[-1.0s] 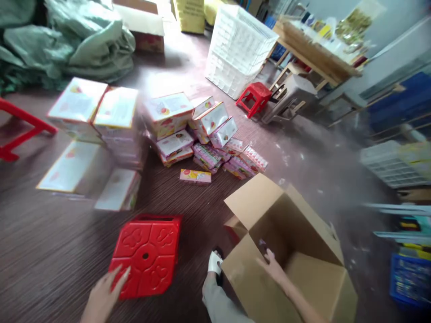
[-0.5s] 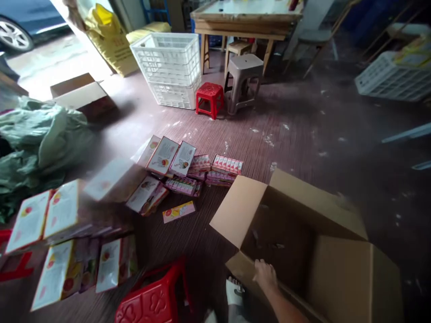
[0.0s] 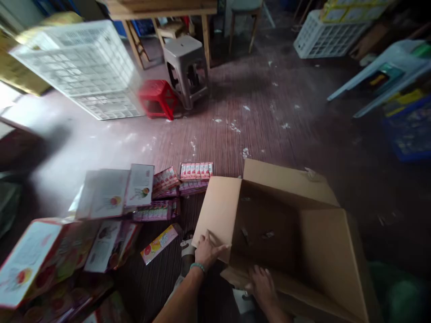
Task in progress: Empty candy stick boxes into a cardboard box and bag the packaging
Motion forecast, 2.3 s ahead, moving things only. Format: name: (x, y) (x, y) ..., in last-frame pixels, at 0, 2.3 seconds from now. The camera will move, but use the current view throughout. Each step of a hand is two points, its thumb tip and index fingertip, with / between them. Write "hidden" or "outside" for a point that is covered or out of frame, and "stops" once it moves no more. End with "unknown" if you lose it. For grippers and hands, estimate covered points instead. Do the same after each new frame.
large open cardboard box: (286, 240) (271, 243)
right hand: (257, 283)/(248, 273) (232, 285)/(233, 272)

